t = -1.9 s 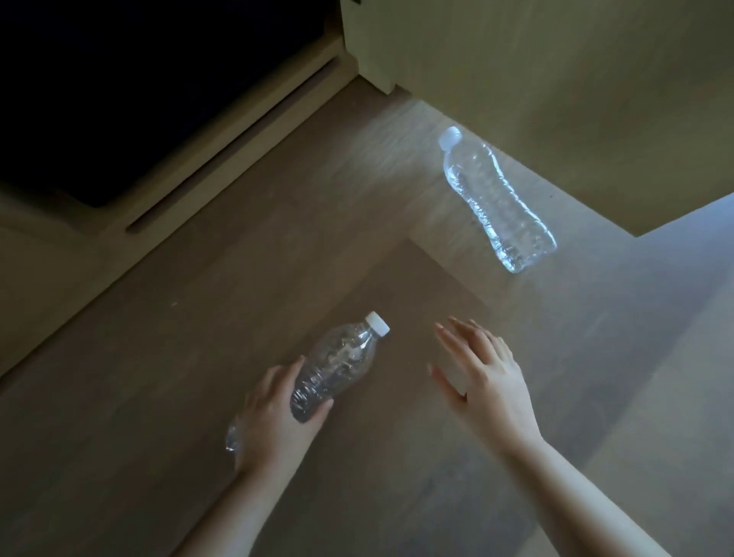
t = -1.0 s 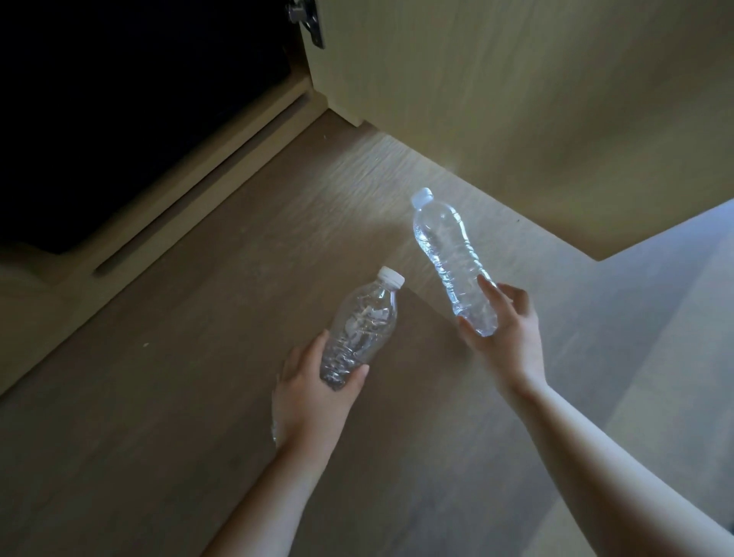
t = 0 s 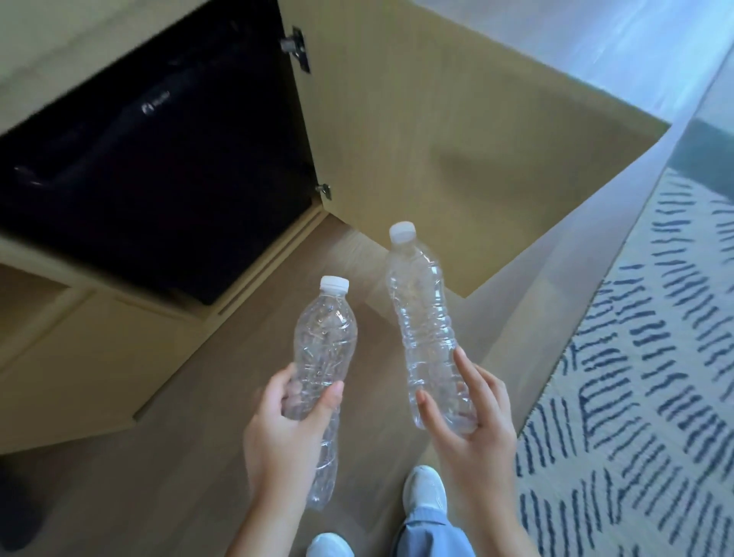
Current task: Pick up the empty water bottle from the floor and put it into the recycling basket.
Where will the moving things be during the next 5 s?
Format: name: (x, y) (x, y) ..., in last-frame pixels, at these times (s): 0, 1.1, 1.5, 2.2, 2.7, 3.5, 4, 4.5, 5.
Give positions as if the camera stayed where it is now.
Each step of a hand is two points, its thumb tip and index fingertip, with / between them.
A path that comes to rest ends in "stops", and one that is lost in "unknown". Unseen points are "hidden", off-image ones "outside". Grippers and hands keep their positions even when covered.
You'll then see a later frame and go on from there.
clear plastic bottle with white cap: (318, 385) hidden hidden hidden hidden outside outside outside outside
clear plastic bottle with white cap: (427, 330) hidden hidden hidden hidden outside outside outside outside

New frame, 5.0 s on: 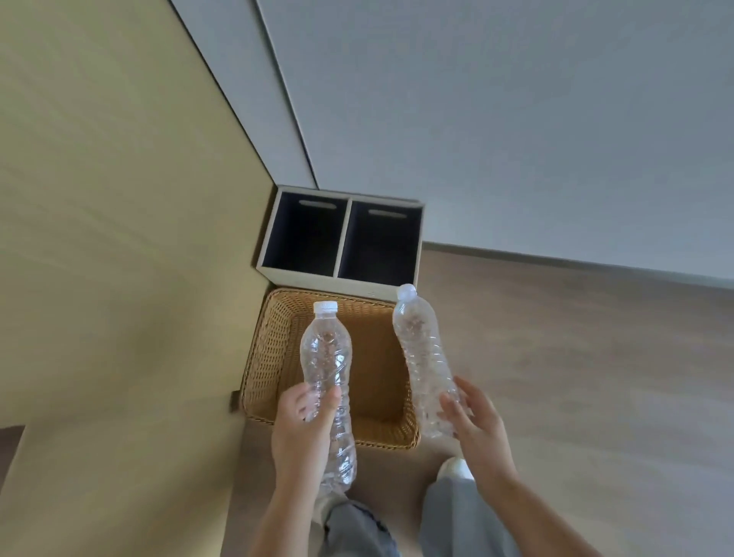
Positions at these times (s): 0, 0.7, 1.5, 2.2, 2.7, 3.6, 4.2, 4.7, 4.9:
clear plastic bottle with white cap: (329, 394) (339, 374) (360, 377) (359, 374) (359, 374) (359, 374) (359, 374) (359, 374) hidden
clear plastic bottle with white cap: (425, 362) (381, 378) (387, 370) (379, 374) stops
left hand: (339, 387)/(315, 380) (346, 372)/(332, 364) (365, 371)/(356, 367) (348, 380)/(340, 372) (319, 412)/(309, 404) outside unknown
right hand: (439, 396)/(445, 377) (380, 394)/(391, 386) (376, 394)/(392, 383) (382, 383)/(387, 366) (399, 414)/(396, 387) outside unknown

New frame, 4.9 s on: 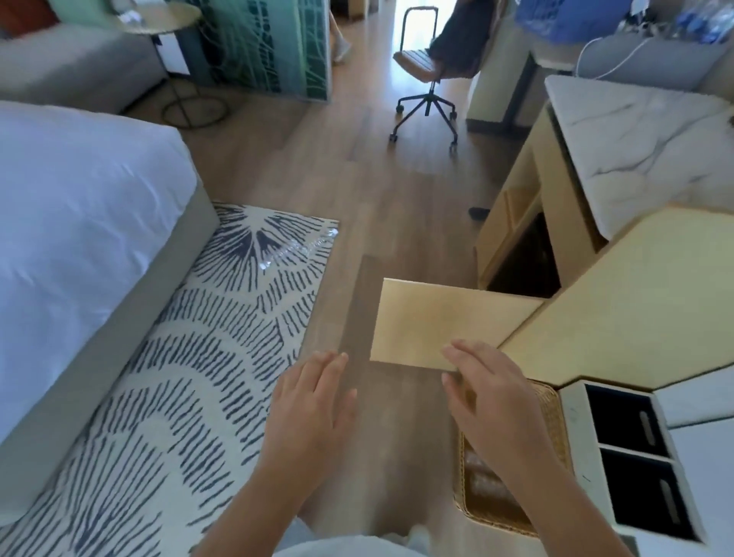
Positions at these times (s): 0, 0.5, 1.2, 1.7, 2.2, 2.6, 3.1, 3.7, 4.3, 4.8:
clear plastic bottle with white cap: (281, 255) (281, 255) (281, 255) (281, 255) (281, 255) (281, 255) (281, 255) (284, 248) (269, 194) (267, 120)
clear plastic bottle with white cap: (318, 242) (318, 242) (318, 242) (318, 242) (318, 242) (318, 242) (318, 242) (318, 240) (296, 193) (293, 116)
left hand: (351, 392)/(340, 363) (87, 357)/(78, 328) (135, 199)/(130, 187) (184, 147)/(184, 138) (223, 119)/(224, 122) (256, 190)/(254, 186) (276, 246)/(273, 242) (283, 254)/(278, 246) (274, 193)/(267, 193) (271, 114)/(263, 122)
right hand: (446, 383)/(447, 352) (176, 312)/(173, 287) (200, 175)/(199, 162) (239, 135)/(242, 126) (259, 134)/(264, 125) (285, 190)/(292, 187) (297, 242)/(306, 240) (301, 244)/(317, 240) (289, 194)/(301, 194) (283, 125)/(295, 115)

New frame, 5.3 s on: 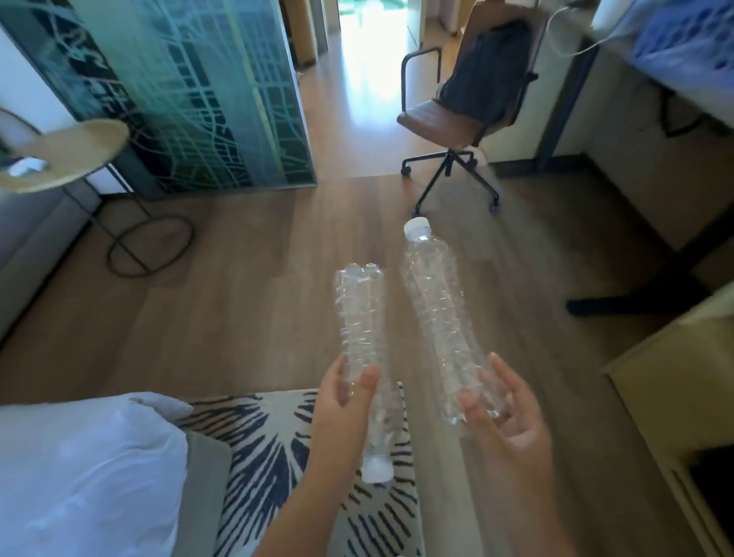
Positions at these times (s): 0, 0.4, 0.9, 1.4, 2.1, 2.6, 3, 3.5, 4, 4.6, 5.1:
clear plastic bottle with white cap: (367, 368) (416, 327) (418, 335) (440, 499) hidden hidden hidden hidden hidden hidden outside
clear plastic bottle with white cap: (447, 324) (553, 319) (574, 398) outside hidden hidden hidden hidden hidden hidden outside
left hand: (373, 365)/(346, 345) (420, 335)/(394, 296) (418, 356)/(427, 311) (426, 536)/(463, 464) unknown
right hand: (460, 403)/(488, 358) (567, 420)/(609, 370) (516, 530)/(603, 499) unknown

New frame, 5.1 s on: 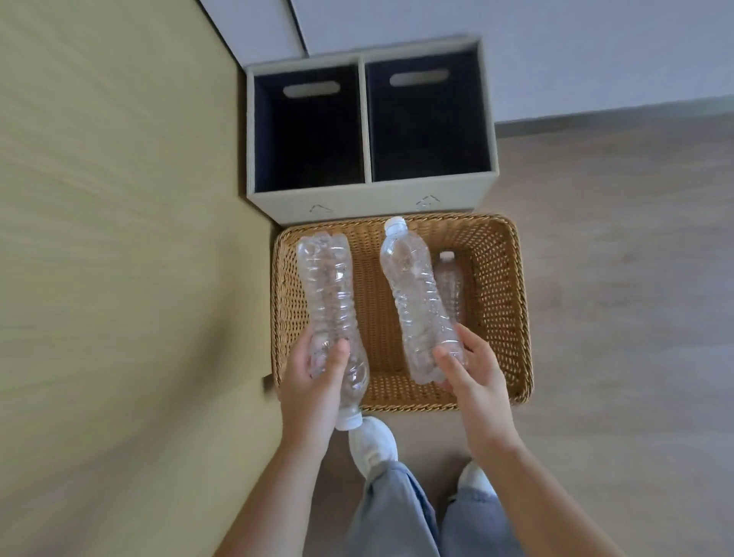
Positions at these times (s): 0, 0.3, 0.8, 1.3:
clear plastic bottle with white cap: (419, 302) (403, 324) (382, 312) (380, 312)
right hand: (436, 353)/(448, 321) (404, 358)/(424, 338) (384, 342)/(401, 325) (375, 353)/(396, 333)

